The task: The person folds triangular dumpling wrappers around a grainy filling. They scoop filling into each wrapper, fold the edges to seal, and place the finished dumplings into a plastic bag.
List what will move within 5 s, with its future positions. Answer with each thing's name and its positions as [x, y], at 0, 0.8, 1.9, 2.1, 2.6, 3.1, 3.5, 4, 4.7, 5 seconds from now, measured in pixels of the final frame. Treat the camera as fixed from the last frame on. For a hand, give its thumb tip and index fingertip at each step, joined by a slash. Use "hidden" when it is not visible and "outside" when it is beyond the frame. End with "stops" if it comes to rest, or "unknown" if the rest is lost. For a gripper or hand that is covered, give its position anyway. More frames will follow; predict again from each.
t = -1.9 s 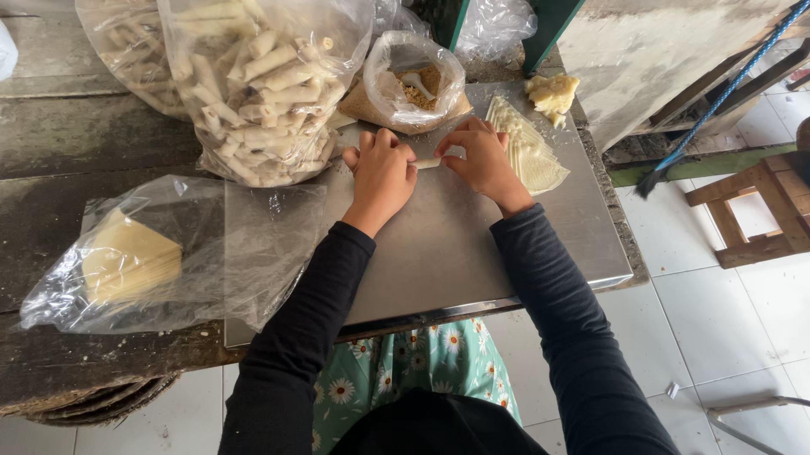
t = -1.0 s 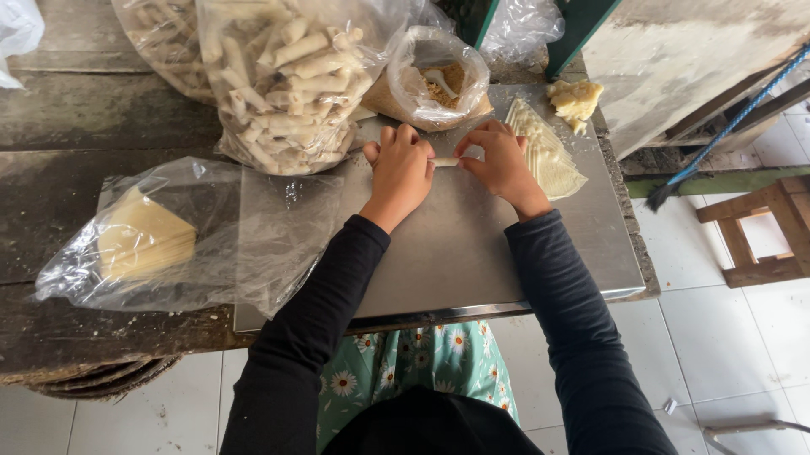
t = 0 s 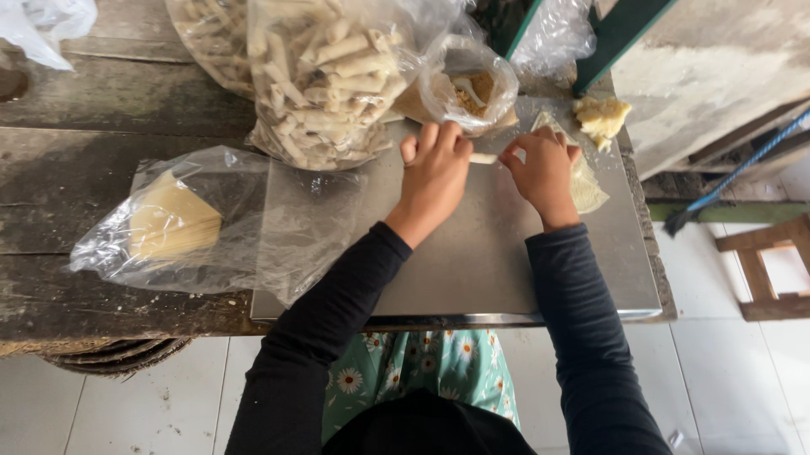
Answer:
triangular dumpling wrapper: hidden hidden hidden hidden hidden [572, 163] [605, 159] [604, 147] [458, 170] [459, 171]
triangular dumpling wrapper: hidden hidden hidden hidden hidden hidden [604, 157] [603, 145] [462, 168] [462, 167]
left hand: [463, 155]/[465, 152] [527, 120]/[517, 50] [568, 227]/[574, 217] [568, 215]/[569, 207] [570, 208]/[574, 199] [567, 205]/[583, 185] [572, 215]/[564, 206] [568, 209]/[570, 191] [440, 180]/[442, 175] [440, 187]/[443, 171]
right hand: [502, 160]/[507, 156] [494, 138]/[489, 131] [573, 237]/[572, 213] [572, 222]/[575, 206] [580, 217]/[575, 190] [597, 181]/[595, 171] [632, 150]/[631, 149] [619, 138]/[618, 135] [463, 185]/[464, 178] [460, 189]/[461, 180]

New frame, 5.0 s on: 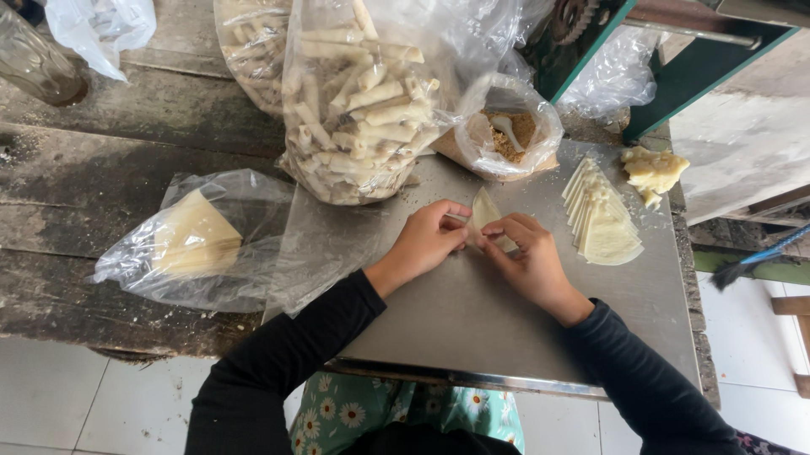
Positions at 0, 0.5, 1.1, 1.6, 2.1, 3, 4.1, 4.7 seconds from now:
triangular dumpling wrapper: [487, 215] [508, 213] [547, 206] [538, 229] stops
small cream plastic spoon: [505, 129] [505, 129] [505, 129] [505, 129] [513, 125] [526, 117] [496, 213] [486, 234]
left hand: [462, 232]/[466, 214] [460, 232]/[466, 220] [458, 232]/[460, 222] [456, 233]/[459, 222] [454, 233]/[456, 220] [453, 232]/[455, 219] [452, 230]/[448, 215] [452, 230]/[448, 215]
right hand: [482, 241]/[484, 231] [529, 210]/[527, 205] [544, 214]/[539, 208] [540, 158]/[538, 138] [524, 108]/[520, 101] [560, 97]/[551, 101] [541, 206]/[530, 203] [519, 252]/[513, 244]

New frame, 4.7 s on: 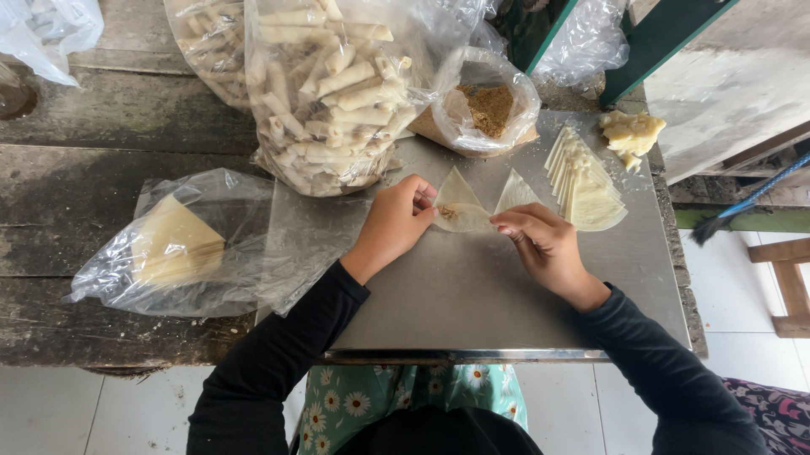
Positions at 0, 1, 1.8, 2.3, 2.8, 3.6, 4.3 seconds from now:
small cream plastic spoon: [470, 211] [475, 103] stops
left hand: [436, 210]/[430, 195] [446, 209]/[442, 199] [448, 219]/[444, 213] [447, 223]/[446, 215] [448, 198]/[440, 196] stops
right hand: [504, 226]/[498, 218] [494, 211]/[485, 194] [465, 210]/[462, 200] [457, 232]/[458, 212] [455, 203]/[459, 197] [461, 203]/[467, 198] [462, 201]/[466, 194]

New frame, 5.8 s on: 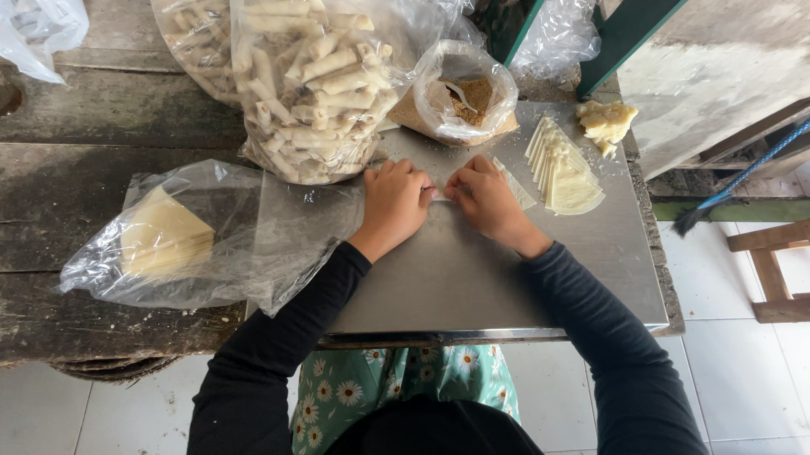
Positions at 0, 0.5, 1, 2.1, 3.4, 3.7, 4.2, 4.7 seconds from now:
triangular dumpling wrapper: [439, 193] [434, 185] [439, 176] hidden hidden hidden hidden hidden
triangular dumpling wrapper: [514, 187] [514, 187] [493, 196] [449, 199] [455, 192] [456, 195] stops
small cream plastic spoon: [457, 94] [457, 94] [457, 94] [457, 94] hidden [466, 90] [485, 95] [467, 189]
left hand: [435, 191]/[430, 190] [426, 188]/[431, 179] [429, 187]/[436, 168] [386, 41]/outside [435, 193]/[433, 187] [435, 197]/[433, 187] stops
right hand: [448, 190]/[449, 185] [463, 197]/[439, 176] [480, 198]/[485, 182] [448, 193]/[455, 191] [450, 70]/[451, 65] [487, 69]/[484, 70] [543, 85]/[530, 87] [508, 182]/[499, 180]

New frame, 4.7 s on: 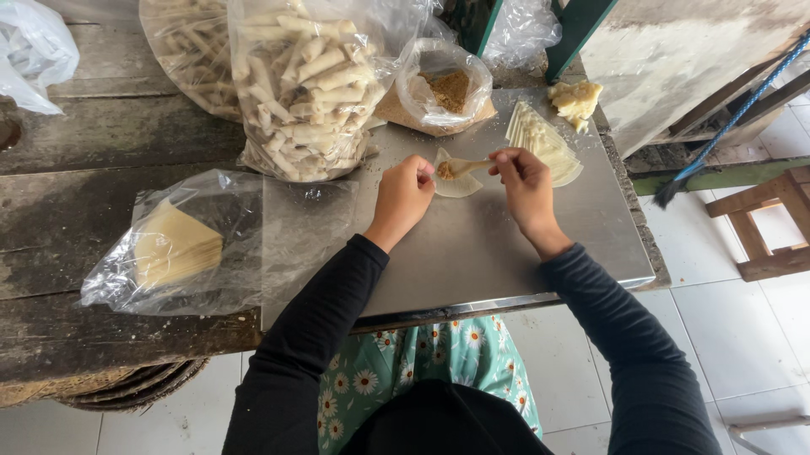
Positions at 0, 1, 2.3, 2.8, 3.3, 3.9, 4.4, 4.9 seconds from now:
small cream plastic spoon: [462, 167] hidden [444, 93] stops
right hand: [499, 156]/[491, 156] [520, 152]/[513, 149] [469, 172]/[465, 167] [454, 175]/[451, 170] [451, 186]/[451, 178] [448, 191]/[450, 182] [452, 182]/[451, 178] [451, 180]/[454, 179]

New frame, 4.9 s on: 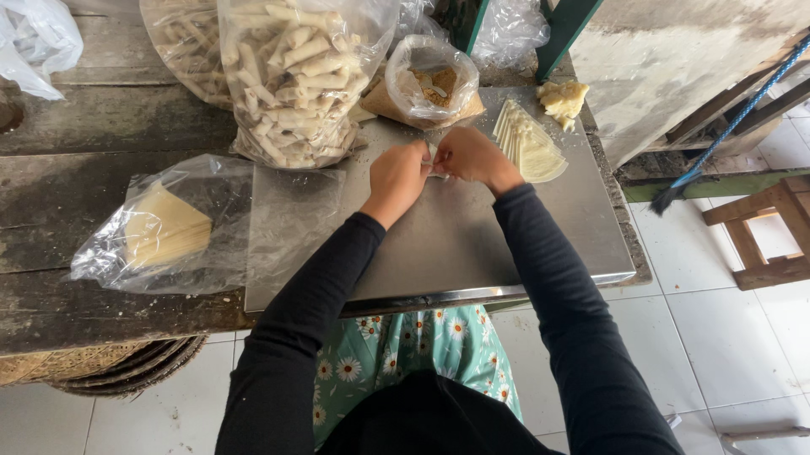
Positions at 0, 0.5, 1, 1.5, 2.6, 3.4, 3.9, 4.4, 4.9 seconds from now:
triangular dumpling wrapper: [433, 164] [433, 166] [433, 161] [434, 160] [434, 158] [432, 154] [452, 119] hidden hidden
left hand: [430, 166]/[424, 163] [432, 169]/[428, 169] [432, 161]/[422, 163] [432, 163]/[425, 160] [430, 159]/[427, 157] [429, 137]/[419, 132] [447, 123]/[437, 114] outside [525, 176]/[533, 167]
right hand: [440, 168]/[443, 168] [439, 170]/[443, 161] [441, 161]/[447, 161] [441, 164]/[444, 157] [442, 160]/[440, 154] [438, 140]/[451, 135] [508, 107]/[516, 106] [545, 107]/[550, 109] [536, 187]/[542, 166]

